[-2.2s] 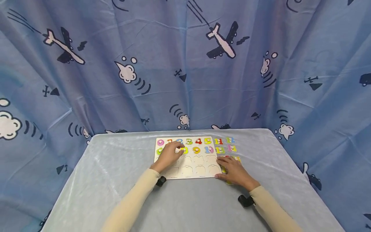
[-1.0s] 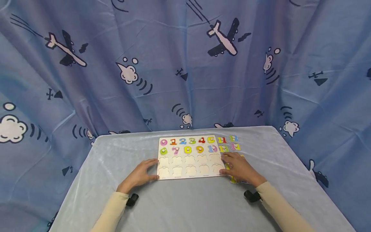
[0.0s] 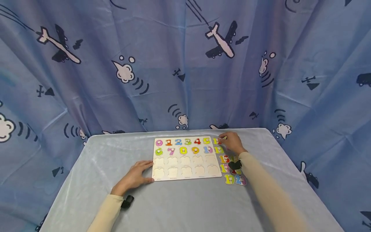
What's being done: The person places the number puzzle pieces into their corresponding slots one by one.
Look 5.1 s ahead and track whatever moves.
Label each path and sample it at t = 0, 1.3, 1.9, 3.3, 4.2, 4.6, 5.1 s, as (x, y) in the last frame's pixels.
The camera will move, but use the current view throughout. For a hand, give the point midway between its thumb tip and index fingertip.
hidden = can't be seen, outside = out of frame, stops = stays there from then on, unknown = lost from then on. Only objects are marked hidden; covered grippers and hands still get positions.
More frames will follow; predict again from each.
yellow and red number 11 piece: (217, 141) (218, 140) (203, 144) (161, 160) stops
right hand: (224, 138) (224, 140) (209, 144) (168, 160) (167, 159) (174, 154) (195, 147)

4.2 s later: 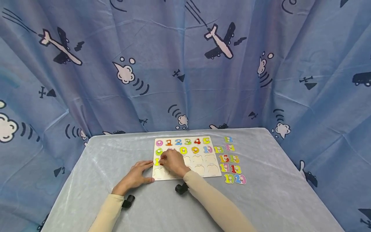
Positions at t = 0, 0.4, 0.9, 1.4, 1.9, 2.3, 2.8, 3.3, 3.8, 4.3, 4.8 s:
green and blue number 12 piece: (228, 140) (228, 140) (228, 140) (228, 140) (228, 140) (228, 140) (229, 139) (230, 140) (228, 139) (221, 137) (209, 141)
right hand: (167, 159) (175, 154) (195, 146) (213, 144) (228, 139) (233, 136) (235, 137) (235, 138) (234, 137) (227, 136) (216, 140)

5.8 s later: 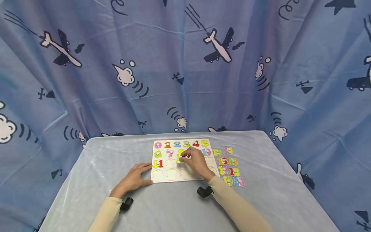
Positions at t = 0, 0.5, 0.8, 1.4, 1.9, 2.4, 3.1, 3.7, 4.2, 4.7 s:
green and blue number 12 piece: (181, 158) (174, 163) (172, 163) stops
right hand: (186, 158) (180, 162) (178, 162) (177, 162) (183, 157) (197, 148) (219, 144) (225, 147) (224, 150) (224, 150)

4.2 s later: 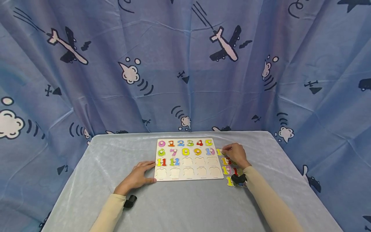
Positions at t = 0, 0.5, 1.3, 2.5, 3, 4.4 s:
yellow and green number 13 piece: (221, 152) (221, 152) (220, 151) (191, 162) (188, 162) (187, 162)
right hand: (229, 150) (228, 150) (226, 149) (198, 160) (194, 161) (217, 148)

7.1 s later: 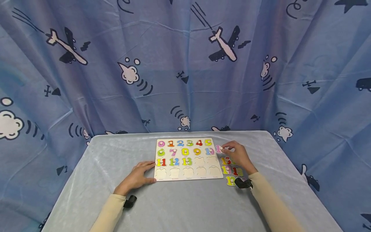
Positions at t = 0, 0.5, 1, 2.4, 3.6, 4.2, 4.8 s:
pink and yellow number 14 piece: (220, 149) (211, 156) (201, 160) stops
right hand: (228, 149) (217, 156) (208, 158) (212, 149) (234, 156) (233, 160) (232, 157)

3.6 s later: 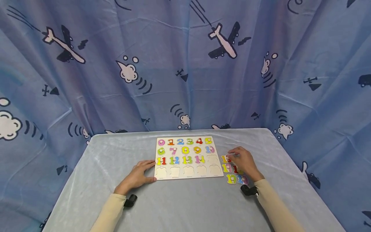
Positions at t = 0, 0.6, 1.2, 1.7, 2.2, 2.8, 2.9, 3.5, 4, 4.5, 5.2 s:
yellow and red number 15 piece: (226, 159) (226, 158) (225, 156) (217, 157) (212, 159) stops
right hand: (234, 154) (233, 158) (232, 155) (224, 156) (219, 157) (219, 157) (221, 155) (235, 153) (242, 156) (243, 158) (240, 155)

